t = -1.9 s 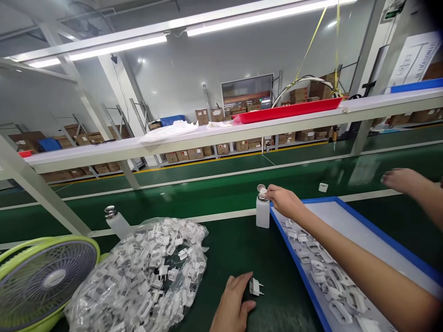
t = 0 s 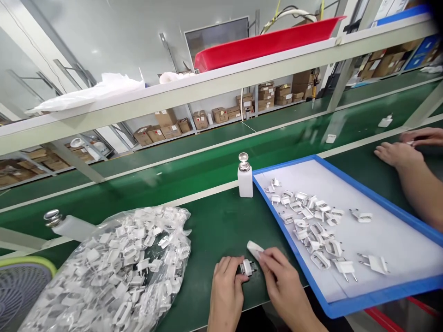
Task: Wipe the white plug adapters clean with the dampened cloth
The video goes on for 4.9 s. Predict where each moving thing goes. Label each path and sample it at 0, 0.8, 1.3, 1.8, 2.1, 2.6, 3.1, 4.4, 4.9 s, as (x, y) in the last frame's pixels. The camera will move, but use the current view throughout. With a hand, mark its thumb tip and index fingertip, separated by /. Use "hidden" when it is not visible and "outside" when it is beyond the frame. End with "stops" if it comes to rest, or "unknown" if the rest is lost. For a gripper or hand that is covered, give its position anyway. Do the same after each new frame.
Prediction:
white folded cloth: (255, 250) (251, 259) (253, 265) (266, 266) (255, 271) (252, 264) (260, 285) hidden (268, 274)
white plug adapter: (246, 267) (244, 266) (244, 268) (247, 268) (244, 270) (246, 273) (246, 267) (253, 266) (254, 278)
left hand: (236, 275)/(248, 264) (236, 273)/(250, 267) (237, 274)/(250, 267) (236, 275)/(248, 264) (236, 274)/(249, 266) (236, 278)/(252, 264) (236, 276)/(244, 256) (250, 267)/(257, 266) (267, 284)/(270, 286)
right hand: (264, 262)/(252, 260) (260, 272)/(241, 265) (262, 279)/(242, 268) (274, 279)/(264, 277) (264, 285)/(244, 276) (250, 264)/(259, 283) (259, 277)/(246, 282) unknown

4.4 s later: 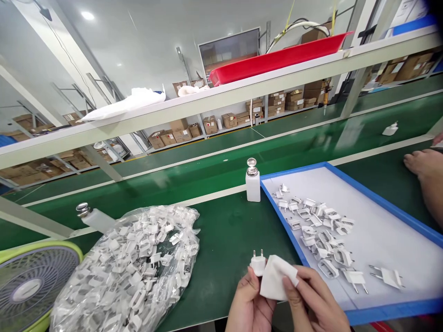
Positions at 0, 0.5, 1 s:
white folded cloth: hidden (272, 271) (274, 280)
white plug adapter: (258, 265) (259, 274) hidden
left hand: (255, 265)/(263, 265) (271, 279)/(274, 284) (277, 285)/(280, 282)

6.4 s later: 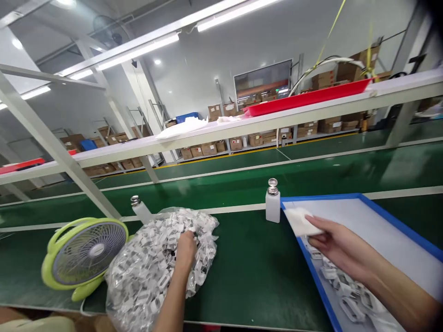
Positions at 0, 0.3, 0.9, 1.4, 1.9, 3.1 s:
white folded cloth: (302, 220) (292, 178) (273, 189) (273, 189) (273, 191) (303, 270)
left hand: (199, 236)/(195, 231) (201, 239)/(212, 233) (264, 278)/(273, 281) (268, 260)/(274, 260) (279, 298)/(272, 270) (264, 289)/(276, 281)
right hand: (305, 219)/(307, 226) (288, 180)/(290, 180) (273, 199)/(271, 192) (275, 199)/(271, 192) (274, 199)/(271, 192) (302, 273)/(296, 271)

